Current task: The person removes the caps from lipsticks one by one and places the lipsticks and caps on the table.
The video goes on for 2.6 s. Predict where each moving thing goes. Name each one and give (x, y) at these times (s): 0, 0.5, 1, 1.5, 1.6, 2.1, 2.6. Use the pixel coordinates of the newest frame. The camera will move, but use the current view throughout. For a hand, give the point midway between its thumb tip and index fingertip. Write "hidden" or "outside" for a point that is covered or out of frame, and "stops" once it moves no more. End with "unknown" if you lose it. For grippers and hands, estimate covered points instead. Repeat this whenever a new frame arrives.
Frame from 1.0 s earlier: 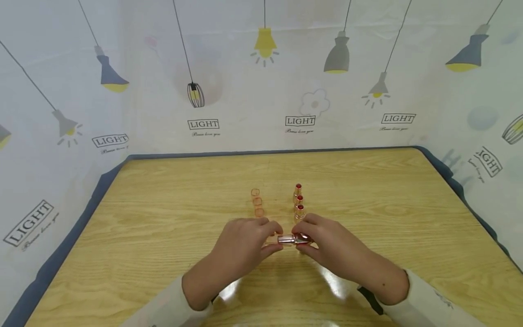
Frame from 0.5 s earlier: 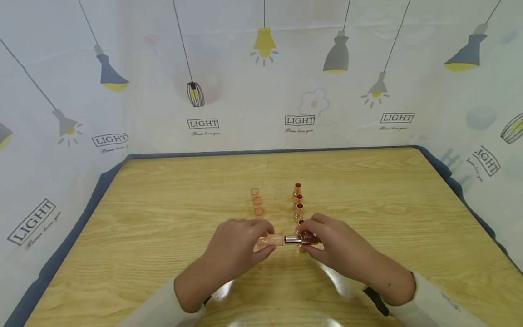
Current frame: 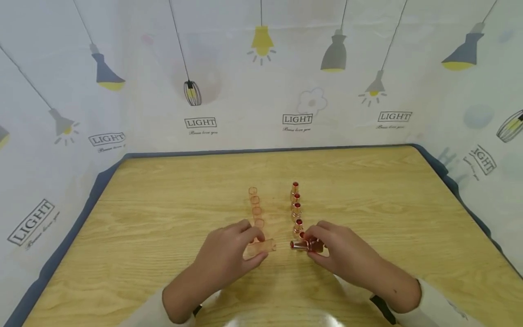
red lipstick in rose-gold tube: (307, 245) (306, 254) (300, 256) (300, 256) (300, 256) (305, 256) (306, 255)
left hand: (265, 244) (262, 252) stops
right hand: (304, 246) (301, 255) (299, 258) (297, 257) (297, 257) (300, 255) (303, 256)

